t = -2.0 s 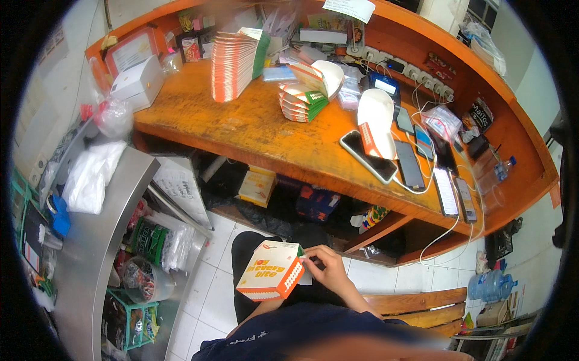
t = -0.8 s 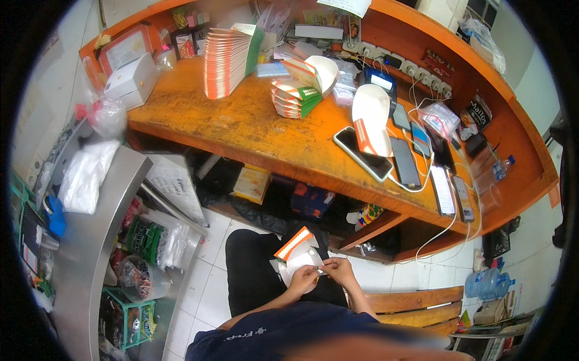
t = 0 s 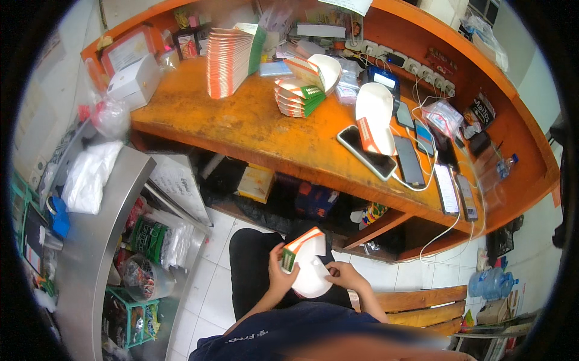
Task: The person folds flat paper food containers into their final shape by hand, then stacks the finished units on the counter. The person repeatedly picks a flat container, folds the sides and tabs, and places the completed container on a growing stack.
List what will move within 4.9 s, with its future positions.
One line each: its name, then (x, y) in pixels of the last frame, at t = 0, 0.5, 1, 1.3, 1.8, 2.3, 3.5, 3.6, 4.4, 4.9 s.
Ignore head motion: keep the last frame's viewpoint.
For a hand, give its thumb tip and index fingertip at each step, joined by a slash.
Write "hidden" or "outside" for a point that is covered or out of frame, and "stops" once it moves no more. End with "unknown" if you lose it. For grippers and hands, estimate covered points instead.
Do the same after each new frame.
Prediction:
orange and green paper food container: (306, 263) (315, 267) (306, 270) (293, 260) (242, 254) (240, 249) hidden hidden hidden hidden
orange and green paper food container: (375, 119) (375, 119) (375, 119) (371, 116) (263, 258) (250, 277) (218, 258) (218, 256) (260, 267) hidden
short stack of paper food containers: (305, 88) (305, 88) (305, 88) (305, 88) (305, 88) (305, 88) (268, 78) (265, 86) (230, 271) (238, 271)
left hand: (298, 264)/(286, 250) (306, 262)/(306, 271) (295, 274)/(299, 272) (276, 261)/(284, 266) (235, 255)/(244, 260) (221, 265)/(241, 262) (207, 265)/(215, 263) (208, 264)/(217, 262) (210, 279)/(216, 268) (240, 286)/(201, 273)
right hand: (327, 273)/(328, 267) (328, 248)/(321, 250) (347, 128)/(358, 117) (362, 79)/(369, 83) (277, 291)/(259, 287) (260, 305)/(261, 296) (289, 117)/(291, 109) (282, 131)/(285, 122) (253, 297)/(248, 287) (259, 297)/(254, 288)

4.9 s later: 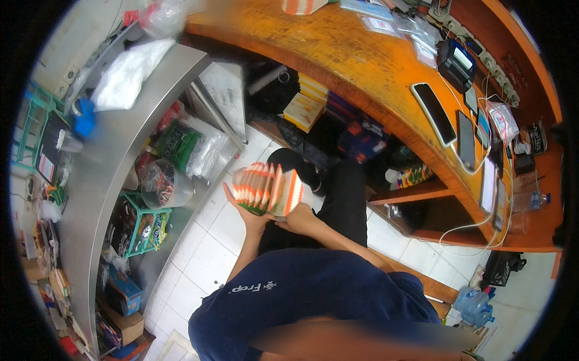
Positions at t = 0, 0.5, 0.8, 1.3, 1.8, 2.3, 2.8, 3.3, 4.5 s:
short stack of paper food containers: (270, 190) (253, 187) (269, 193) (290, 197) (303, 201) (317, 176) (439, 114) outside outside
tall stack of paper food containers: (303, 5) (303, 5) (303, 5) (303, 5) (303, 5) (303, 5) outside outside outside
left hand: (270, 206)/(229, 185) (238, 186)/(246, 181) (253, 180)/(263, 173) (270, 185)/(272, 179) (291, 209)/(291, 196) (311, 186)/(302, 158) outside (313, 7)/outside outside
right hand: (281, 224)/(279, 213) (270, 234)/(270, 220) (277, 217)/(294, 176) (301, 187)/(301, 177) (311, 191)/(309, 181) (330, 178)/(324, 174) (451, 126)/(441, 119) outside outside

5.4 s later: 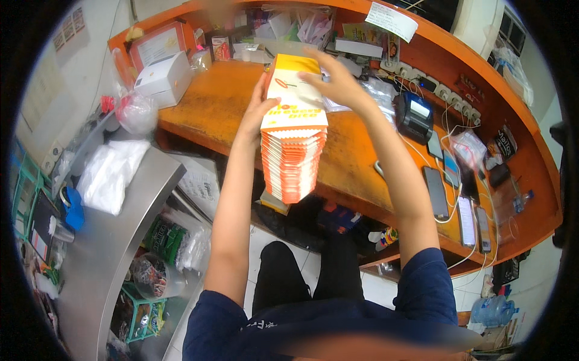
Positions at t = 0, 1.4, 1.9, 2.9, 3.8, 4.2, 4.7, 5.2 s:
tall stack of paper food containers: (294, 131) (307, 106) (311, 88) (300, 84) (311, 74) (316, 72) (319, 73) (309, 74)
left hand: (278, 99)/(265, 76) (306, 100)/(315, 110) (314, 65)/(279, 65) (261, 27)/(255, 32) (292, 70)/(285, 57) (297, 67)/(289, 67) (304, 76)/(295, 70) (271, 61)/(266, 78)
right hand: (306, 78)/(300, 57) (345, 159)/(359, 134) (330, 179)/(346, 150) (335, 188)/(345, 166) (307, 78)/(322, 68) (300, 70)/(319, 51) (297, 91)/(310, 63) (341, 80)/(361, 94)

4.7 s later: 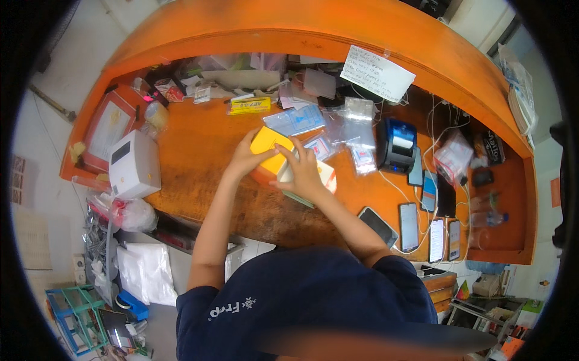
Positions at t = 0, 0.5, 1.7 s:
tall stack of paper food containers: (291, 168) (281, 168) (332, 208)
left hand: (274, 150)/(262, 130) (235, 147)/(235, 146) (149, 240)/(125, 185)
right hand: (274, 183)/(278, 146) (316, 168)/(338, 154) (361, 257)/(366, 254)

